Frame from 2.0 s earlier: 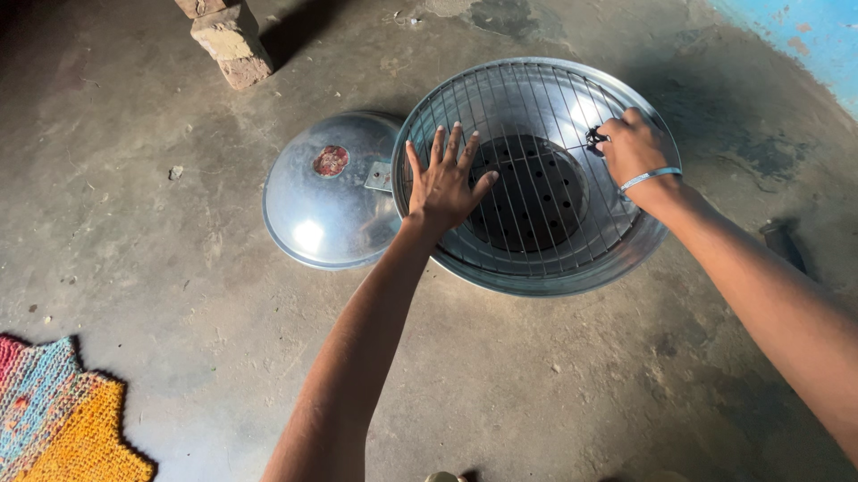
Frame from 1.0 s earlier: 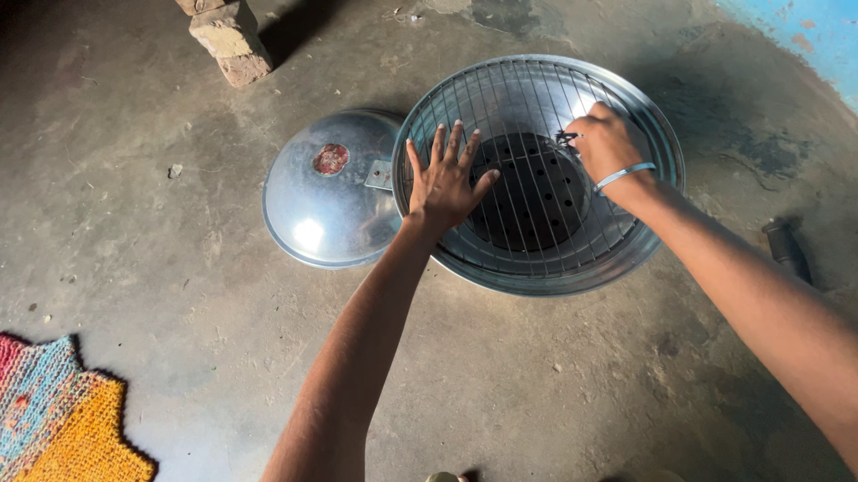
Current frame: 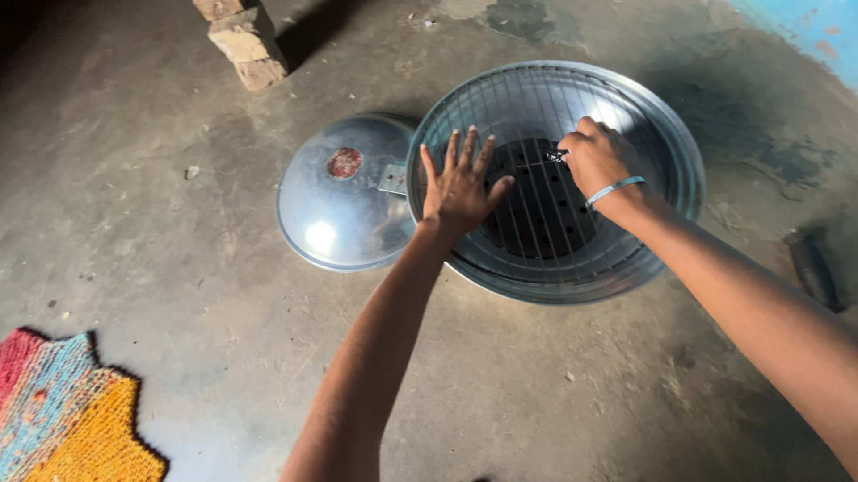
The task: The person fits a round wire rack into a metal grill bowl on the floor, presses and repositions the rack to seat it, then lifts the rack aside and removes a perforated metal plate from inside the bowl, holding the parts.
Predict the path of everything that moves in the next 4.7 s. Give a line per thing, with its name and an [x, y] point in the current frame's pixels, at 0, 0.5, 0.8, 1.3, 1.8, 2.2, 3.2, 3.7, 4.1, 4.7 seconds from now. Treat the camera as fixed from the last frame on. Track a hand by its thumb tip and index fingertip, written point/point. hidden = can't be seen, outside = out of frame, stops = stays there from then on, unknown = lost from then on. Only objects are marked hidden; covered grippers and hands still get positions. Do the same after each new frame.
black and white patterned cloth: [556, 155] [554, 154] [560, 160] [564, 160] [543, 164] [549, 156] [547, 150] [544, 155] [628, 139] [647, 143]
right hand: [567, 156]/[565, 151] [564, 154]/[561, 150] [569, 160]/[566, 158] [567, 166]/[567, 156] [551, 168]/[551, 162] [550, 158]/[552, 153] [551, 154]/[556, 148] [548, 158]/[553, 154] [632, 133]/[636, 127] [662, 135]/[647, 133]

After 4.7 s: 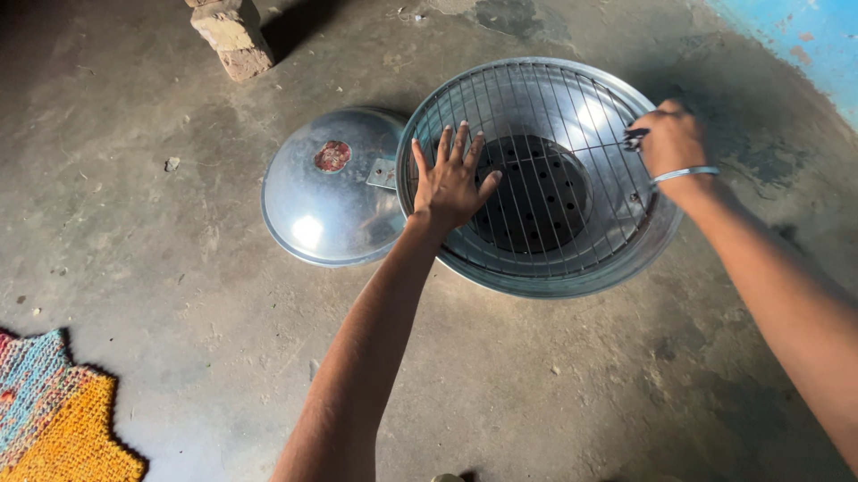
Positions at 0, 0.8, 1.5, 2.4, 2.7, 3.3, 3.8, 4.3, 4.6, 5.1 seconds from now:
round wire rack: [531, 165] [531, 163] [325, 127] [312, 175] [315, 168] [321, 173] [316, 171] [339, 164] [338, 165] [342, 158]
black and white patterned cloth: [633, 139] [595, 138] [529, 97] [487, 124] [490, 129] [520, 129] [527, 130] [524, 131] [530, 132] [563, 124]
left hand: [496, 174]/[477, 134] [500, 175]/[480, 162] [306, 140]/[297, 153] [314, 192]/[300, 205] [329, 198]/[301, 198] [339, 202]/[306, 200] [351, 213]/[342, 195] [368, 208]/[363, 190] [370, 206]/[351, 183] [381, 152]/[356, 138]
right hand: [648, 132]/[633, 129] [604, 136]/[592, 131] [542, 92]/[531, 82] [494, 120]/[485, 113] [498, 125]/[489, 119] [527, 126]/[518, 120] [534, 126]/[526, 119] [534, 128]/[523, 121] [540, 128]/[529, 122] [572, 120]/[561, 114]

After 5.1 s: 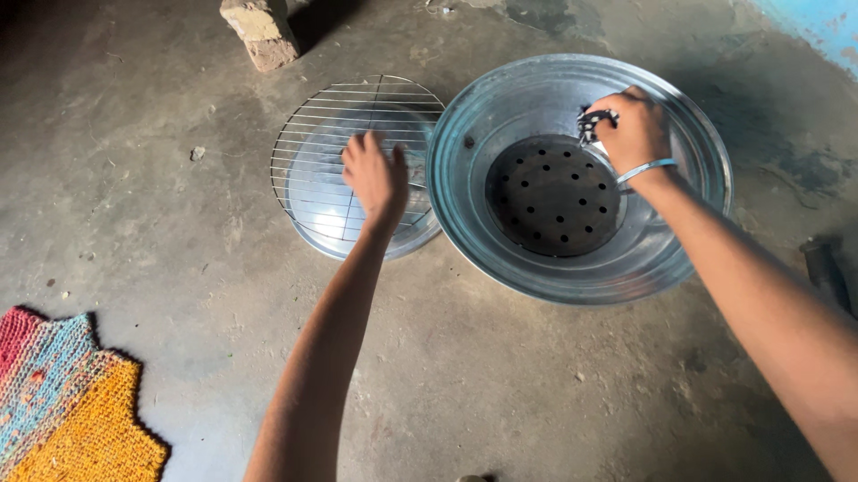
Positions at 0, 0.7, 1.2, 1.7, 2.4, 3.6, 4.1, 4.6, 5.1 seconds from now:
dark perforated metal plate: [554, 195] [554, 195] [549, 192] [541, 178] [537, 167] [538, 167] [538, 164] [536, 158] [534, 155]
black and white patterned cloth: [593, 125] [653, 146] [652, 151] [649, 151] [641, 159] [635, 166] stops
left hand: [401, 149]/[376, 134] [577, 253]/[563, 177] [577, 252]/[594, 188] [566, 238]/[590, 195] [557, 214]/[572, 193] [555, 215]/[569, 195] [550, 213]/[567, 190] [541, 210]/[560, 183] [540, 206]/[551, 181]
right hand: [602, 121]/[591, 114] [662, 139]/[653, 129] [660, 145]/[651, 138] [657, 147]/[648, 140] [648, 155]/[639, 148] [644, 163]/[633, 155] stops

